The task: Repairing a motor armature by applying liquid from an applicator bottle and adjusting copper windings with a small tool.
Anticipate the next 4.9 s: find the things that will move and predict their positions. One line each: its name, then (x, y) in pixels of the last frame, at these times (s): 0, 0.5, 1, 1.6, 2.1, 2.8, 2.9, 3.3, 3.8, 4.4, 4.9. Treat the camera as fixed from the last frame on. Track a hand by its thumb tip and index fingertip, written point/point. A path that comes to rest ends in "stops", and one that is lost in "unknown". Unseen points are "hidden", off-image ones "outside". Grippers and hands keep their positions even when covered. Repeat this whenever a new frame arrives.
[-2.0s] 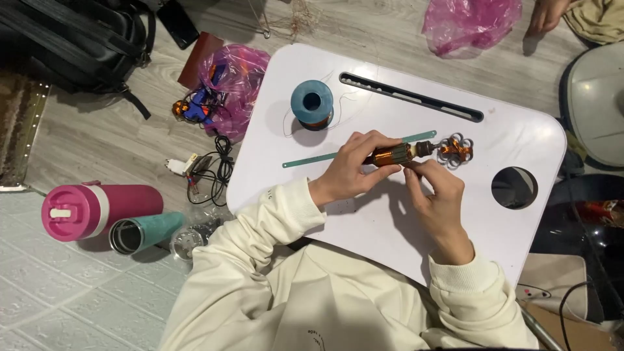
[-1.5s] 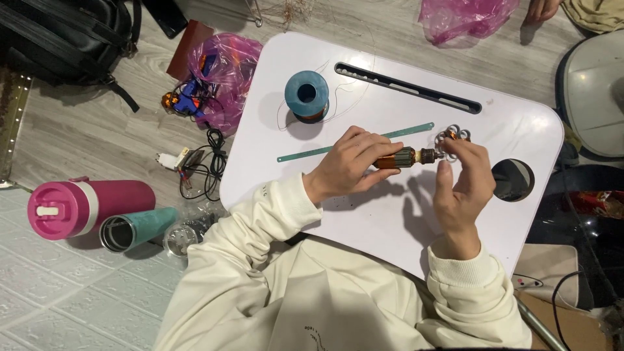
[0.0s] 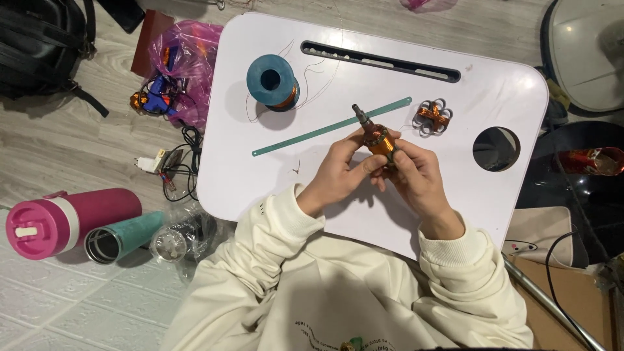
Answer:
copper-wound motor armature: (378, 142) (361, 130) (361, 130) (344, 145) (348, 158) (358, 157) (356, 156) (357, 156) (346, 151) (347, 157) (348, 157)
left hand: (388, 157)/(399, 143) (362, 142)/(376, 137) (353, 143)/(365, 137) (335, 159)/(351, 154) (337, 172)/(359, 162) (347, 175)/(364, 160) (346, 169)/(367, 155) (343, 169)/(366, 150) (347, 169)/(352, 132) (341, 173)/(352, 136) (341, 173)/(354, 135)
right hand: (397, 151)/(373, 149) (392, 145)/(392, 148) (403, 142)/(410, 125) (367, 162)/(365, 162) (367, 164)/(362, 170) (372, 162)/(367, 168) (374, 160)/(368, 166) (376, 158)/(370, 166) (377, 156)/(371, 163) stops

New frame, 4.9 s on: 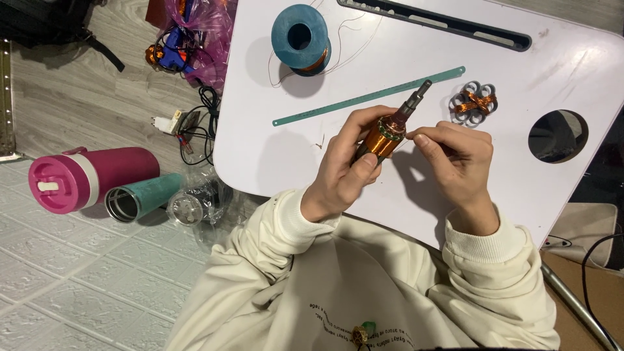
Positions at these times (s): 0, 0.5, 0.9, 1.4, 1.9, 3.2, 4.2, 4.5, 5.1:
copper-wound motor armature: (385, 137) (384, 142) (384, 138) (397, 143) (399, 146) (412, 153) (414, 149) (417, 143) (418, 139)
left hand: (376, 157)/(394, 111) (378, 159)/(394, 114) (384, 157)/(388, 106) (391, 164)/(401, 114) (383, 158)/(410, 114) (400, 173)/(421, 124) (393, 163)/(424, 131) (395, 163)/(424, 128) (403, 153)/(429, 123)
right hand: (418, 131)/(410, 139) (414, 134)/(407, 140) (399, 159)/(402, 139) (399, 158)/(398, 163) (401, 160)/(403, 168) (420, 158)/(417, 160) (423, 154)/(423, 158) (424, 148)/(420, 144) (427, 146)/(423, 147)

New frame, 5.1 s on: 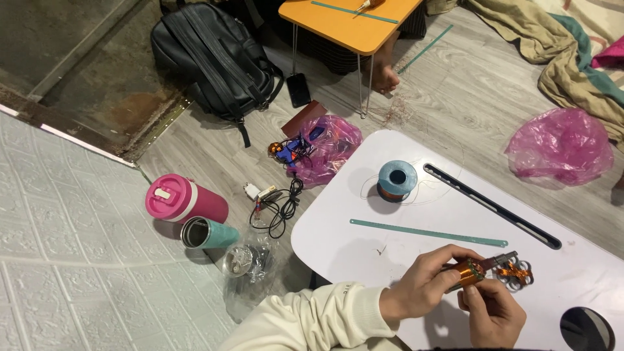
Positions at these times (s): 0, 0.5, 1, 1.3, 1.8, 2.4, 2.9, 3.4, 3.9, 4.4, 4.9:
left hand: (457, 273)/(480, 261) (453, 265)/(477, 261) (449, 270)/(481, 257) (454, 272)/(480, 256) (458, 266)/(480, 247) (458, 275)/(477, 254) (453, 276)/(474, 261) (455, 277)/(472, 262) (457, 270)/(477, 258) (451, 276)/(473, 257) (456, 288)/(470, 260)
right hand: (470, 286)/(466, 287) (466, 287)/(467, 290) (467, 286)/(460, 286) (465, 286)/(460, 285) (469, 281)/(464, 285) (461, 284)/(460, 294) (459, 284)/(460, 299) (459, 285)/(461, 300) (464, 284)/(462, 295) (460, 283)/(460, 295) (458, 284)/(459, 299)

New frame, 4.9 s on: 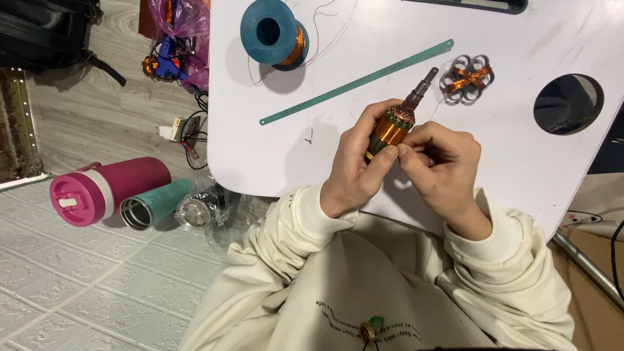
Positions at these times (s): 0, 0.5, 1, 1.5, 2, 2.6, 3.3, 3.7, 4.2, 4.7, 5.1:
copper-wound motor armature: (394, 127) (395, 127) (396, 129) (397, 130) (396, 124) (396, 121) (389, 125) (385, 123) (362, 130) (360, 133) (365, 134)
left hand: (393, 151)/(402, 104) (391, 143)/(406, 99) (390, 147)/(409, 102) (386, 150)/(411, 111) (387, 145)/(412, 111) (388, 140)/(400, 94) (377, 142)/(396, 101) (373, 142)/(392, 98) (351, 140)/(365, 99) (349, 142)/(360, 101) (355, 152)/(370, 104)
right hand: (398, 142)/(404, 158) (397, 144)/(404, 159) (397, 146)/(406, 162) (399, 146)/(407, 162) (398, 140)/(406, 156) (400, 137)/(406, 152) (394, 142)/(401, 156) (392, 139)/(395, 151) (373, 145)/(374, 151) (371, 149)/(372, 157) (371, 151)/(376, 164)

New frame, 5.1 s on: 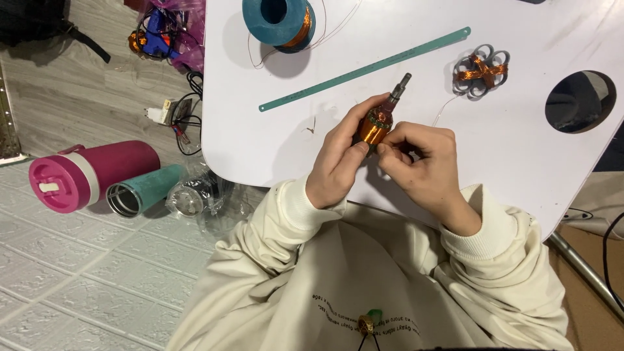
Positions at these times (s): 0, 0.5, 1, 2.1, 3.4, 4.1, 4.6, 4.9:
copper-wound motor armature: (376, 126) (375, 130) (375, 130) (379, 128) (381, 112) (386, 116) (387, 109) (388, 111)
left hand: (364, 144)/(383, 93) (364, 150)/(388, 106) (365, 152)/(388, 106) (373, 146)/(391, 99) (378, 134)/(383, 84) (386, 136)/(396, 82) (378, 125)/(386, 71) (376, 126)/(395, 77)
right hand: (380, 143)/(385, 158) (380, 148)/(387, 164) (382, 144)/(388, 161) (387, 142)/(390, 156) (387, 135)/(397, 138) (397, 123)/(397, 137) stops

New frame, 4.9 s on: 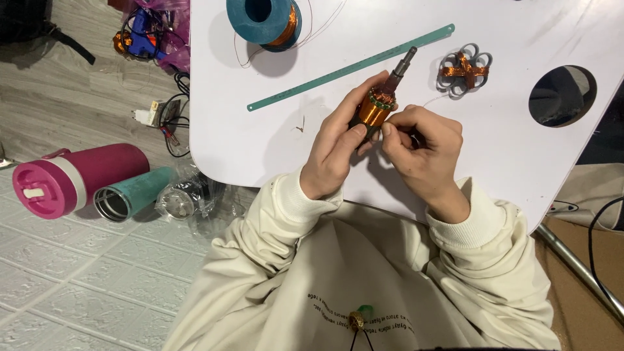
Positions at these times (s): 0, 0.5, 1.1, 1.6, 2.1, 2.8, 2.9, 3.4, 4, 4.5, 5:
copper-wound motor armature: (375, 109) (375, 112) (373, 113) (373, 119) (376, 123) (375, 123) (375, 124) (377, 127) (380, 124) (387, 115) (385, 116)
left hand: (363, 125)/(381, 75) (363, 127)/(384, 81) (361, 130)/(382, 88) (365, 143)/(383, 94) (369, 145)/(389, 94) (368, 143)/(385, 95) (371, 144)/(386, 94) (377, 151)/(391, 100) (378, 146)/(395, 99) (380, 133)/(394, 78) (370, 132)/(392, 85)
right hand: (385, 119)/(385, 131) (384, 123)/(386, 135) (384, 126)/(385, 141) (380, 131)/(384, 147) (382, 140)/(387, 156) (385, 141)/(387, 157) (384, 142)/(387, 156) (383, 141)/(386, 155) (383, 139)/(388, 153) (391, 127)/(394, 141) (390, 131)/(393, 145)

